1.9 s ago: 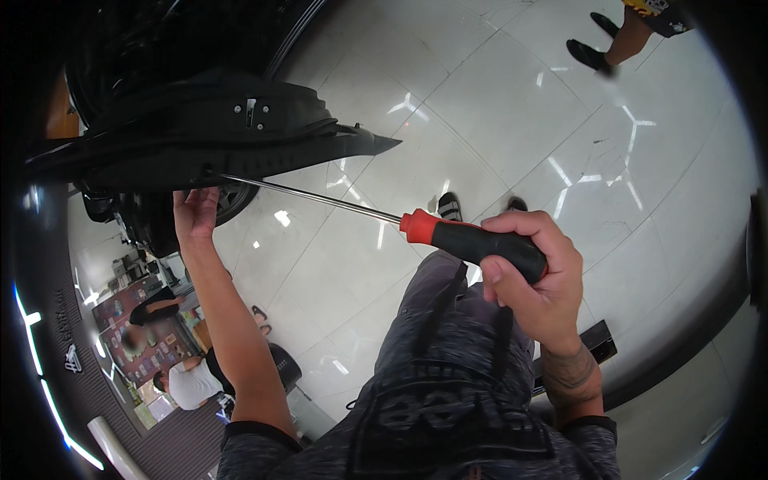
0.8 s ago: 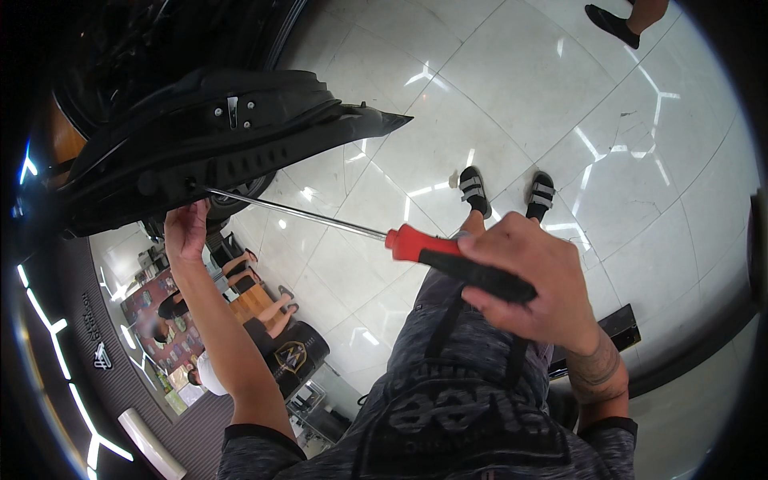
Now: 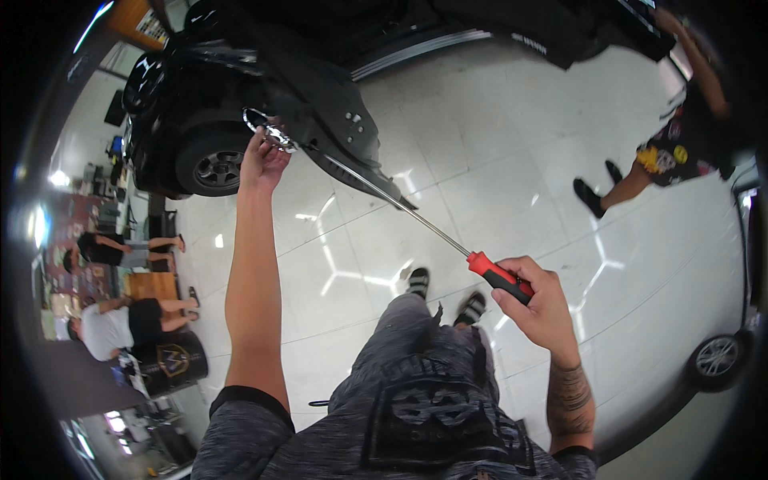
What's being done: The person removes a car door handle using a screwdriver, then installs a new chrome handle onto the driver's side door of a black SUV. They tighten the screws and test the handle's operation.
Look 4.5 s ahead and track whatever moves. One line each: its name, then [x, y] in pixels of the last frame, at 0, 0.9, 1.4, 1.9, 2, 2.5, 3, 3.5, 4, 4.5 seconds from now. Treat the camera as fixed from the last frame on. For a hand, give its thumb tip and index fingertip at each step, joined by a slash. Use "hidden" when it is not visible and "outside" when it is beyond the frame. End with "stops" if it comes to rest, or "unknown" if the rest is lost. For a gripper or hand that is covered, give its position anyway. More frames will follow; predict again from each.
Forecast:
long red and black screwdriver: [442, 235] [632, 353] [518, 350] [440, 340] [429, 342] [443, 345] [420, 320] [363, 306] [276, 281] hidden
black SUV front door: [282, 78] [255, 96] [254, 98] [257, 85] [257, 83] [252, 90] [245, 84] [235, 81] [223, 83] [212, 80]
left hand: [260, 130]/[272, 134] [259, 141]/[266, 134] [270, 141]/[267, 129] [277, 133]/[282, 127] [277, 134]/[283, 127] [264, 116]/[278, 120] [258, 119]/[271, 120] [267, 122]/[278, 125] [264, 129]/[267, 130] [267, 131]/[269, 131]
right hand: [501, 293]/[504, 269] [680, 309]/[686, 285] [497, 374]/[497, 360] [425, 340]/[437, 327] [414, 343]/[424, 328] [429, 330]/[424, 330] [415, 325]/[417, 329] [371, 314]/[372, 317] [312, 201]/[324, 201] [283, 132]/[290, 144]

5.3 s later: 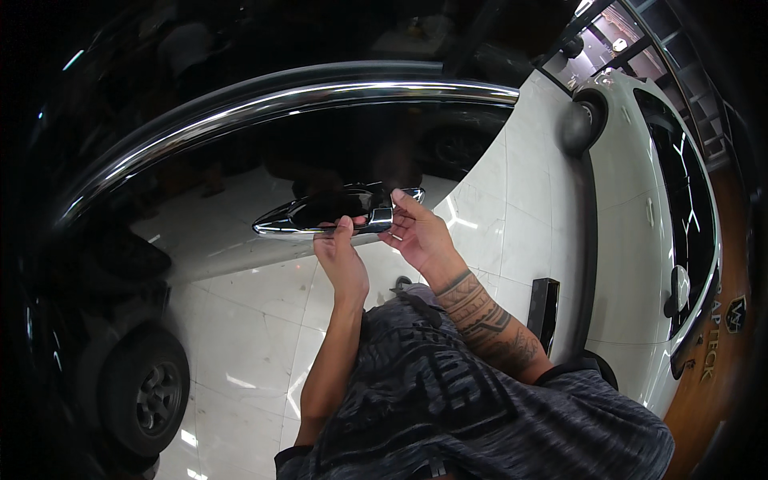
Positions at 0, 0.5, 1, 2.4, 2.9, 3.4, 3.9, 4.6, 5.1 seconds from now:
black SUV front door: [294, 162] [294, 162] [294, 162] [294, 162] [294, 162] [312, 155] [341, 134] [334, 160] [352, 166]
chrome door handle: [336, 217] [338, 218] [337, 220] [339, 218] [337, 218] [338, 219] [358, 203] hidden hidden
left hand: [344, 218]/[339, 217] [343, 217]/[340, 218] [341, 219]/[339, 222] [339, 215]/[336, 214] [336, 210]/[334, 211] [379, 219]/[385, 210] [378, 214]/[376, 209] [405, 228]/[386, 231] [408, 206]/[385, 214]
right hand: [401, 192]/[396, 203] [404, 195]/[403, 209] [412, 192]/[410, 201] [404, 192]/[399, 208] [419, 194]/[404, 203] [398, 207]/[406, 202] [443, 235]/[424, 214] [501, 221]/[488, 217] [490, 218]/[481, 218]

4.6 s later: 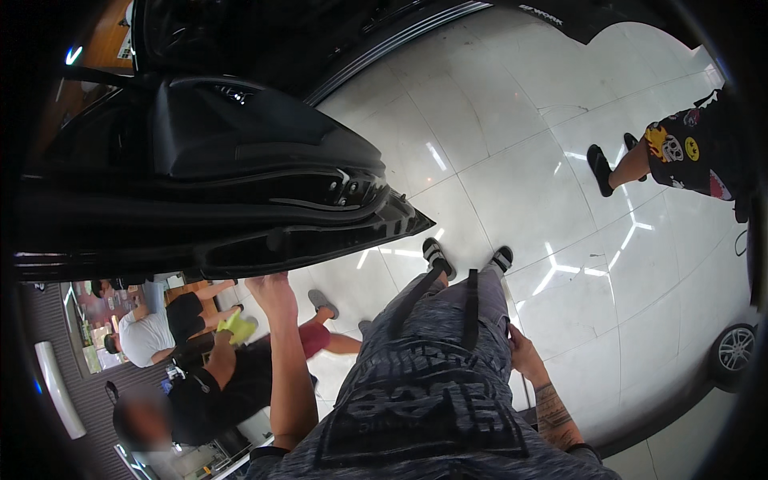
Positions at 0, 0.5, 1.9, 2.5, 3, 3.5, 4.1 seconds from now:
long red and black screwdriver: [512, 340] [530, 354] [536, 406] [448, 380] [430, 363] [417, 353] [450, 387]
black SUV front door: [204, 192] [214, 200] [273, 180] stops
left hand: [275, 253]/[269, 243] [280, 244]/[272, 233] [474, 365]/[478, 362] [402, 307]/[418, 297] [316, 266]/[323, 267] [304, 256]/[314, 255] [284, 261]/[299, 251]
right hand: [506, 343]/[510, 324] [516, 327]/[518, 316] [564, 394]/[573, 398] [484, 405]/[482, 382] [471, 405]/[471, 382] [466, 404]/[467, 382] [486, 417]/[511, 392]

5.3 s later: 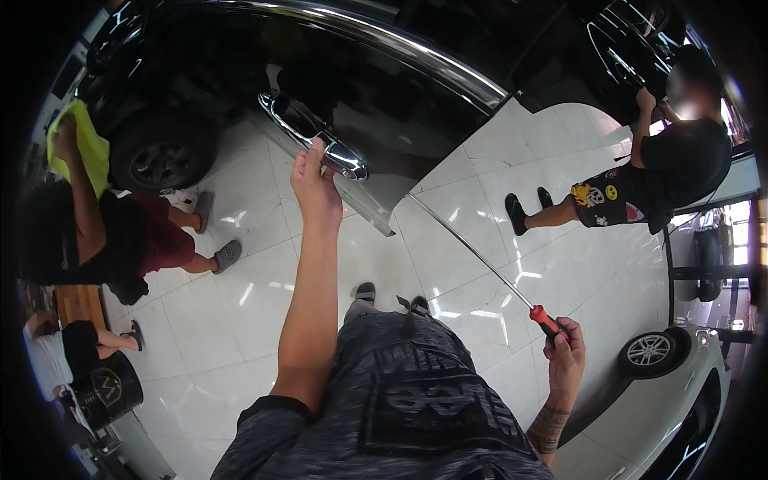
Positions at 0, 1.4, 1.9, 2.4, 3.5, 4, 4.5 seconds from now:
long red and black screwdriver: [504, 281] [498, 282] [498, 282] [502, 277] [515, 277] [525, 280] [531, 277]
left hand: [315, 142]/[319, 145] [329, 151]/[321, 156] [329, 159]/[323, 162] [344, 169]/[336, 176] [344, 163]/[335, 176] [343, 162]/[333, 176] [346, 157]/[334, 173]
right hand: [559, 335]/[560, 322] [552, 330]/[551, 320] [555, 324]/[553, 315] [557, 323]/[556, 311] [574, 311]/[568, 300] [581, 313]/[573, 300] [580, 310]/[579, 296]

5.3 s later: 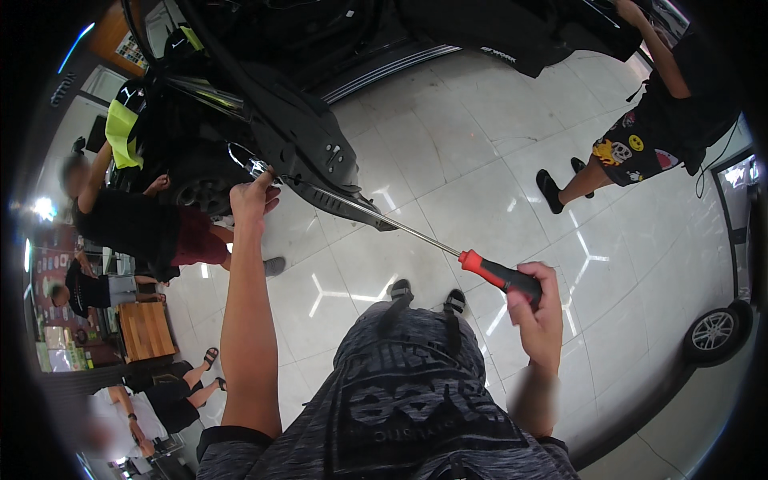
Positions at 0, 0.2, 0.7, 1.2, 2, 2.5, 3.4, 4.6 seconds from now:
long red and black screwdriver: [436, 242] [431, 247] [427, 241] [430, 239] [441, 253] [443, 257] [417, 217] [428, 240]
left hand: [272, 169]/[272, 184] [273, 172]/[273, 186] [274, 175]/[277, 179] [271, 177]/[275, 176] [271, 184]/[275, 182] [269, 185]/[272, 183] unknown
right hand: [514, 285]/[521, 261] [502, 297]/[510, 272] [498, 286]/[503, 267] [502, 283]/[508, 263] [513, 300]/[519, 274] [517, 304]/[523, 279] [490, 258]/[496, 241] [502, 294]/[503, 273]

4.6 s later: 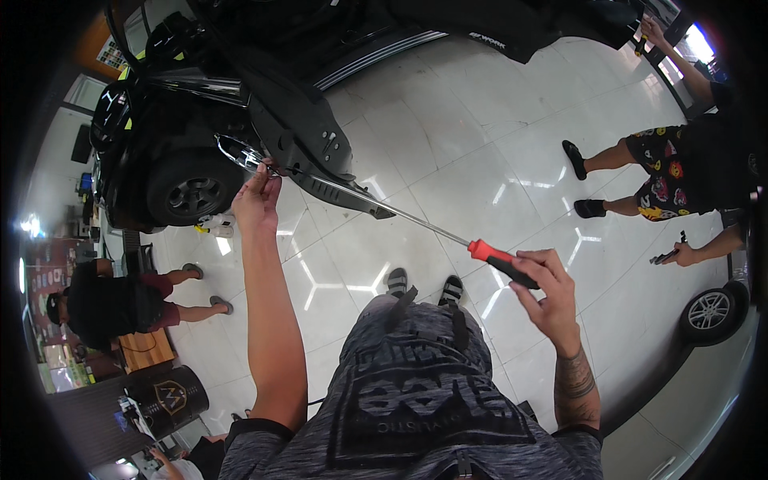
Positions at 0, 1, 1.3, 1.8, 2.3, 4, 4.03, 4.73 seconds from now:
long red and black screwdriver: [440, 232] [444, 247] [436, 235] [437, 237] [437, 232] [439, 259] [435, 258] [431, 252]
black SUV front door: [250, 98] [250, 98] [222, 112] [217, 122] [211, 118] [218, 107] [214, 114] [229, 97]
chrome door handle: [242, 155] [231, 166] [240, 152] [244, 161] [249, 154] [244, 158] [241, 160] [242, 153]
left hand: [262, 167]/[264, 168] [256, 178]/[260, 170] [266, 166]/[270, 170] [258, 180]/[265, 176] [256, 150]/[265, 152] [274, 176]/[246, 169] [271, 178]/[241, 168] [278, 171]/[242, 149]
right hand: [517, 284]/[519, 263] [499, 285]/[493, 256] [502, 289]/[504, 263] [507, 296]/[503, 266] [510, 294]/[502, 267] [489, 289]/[478, 283] [486, 289]/[475, 282] [503, 291]/[487, 302]

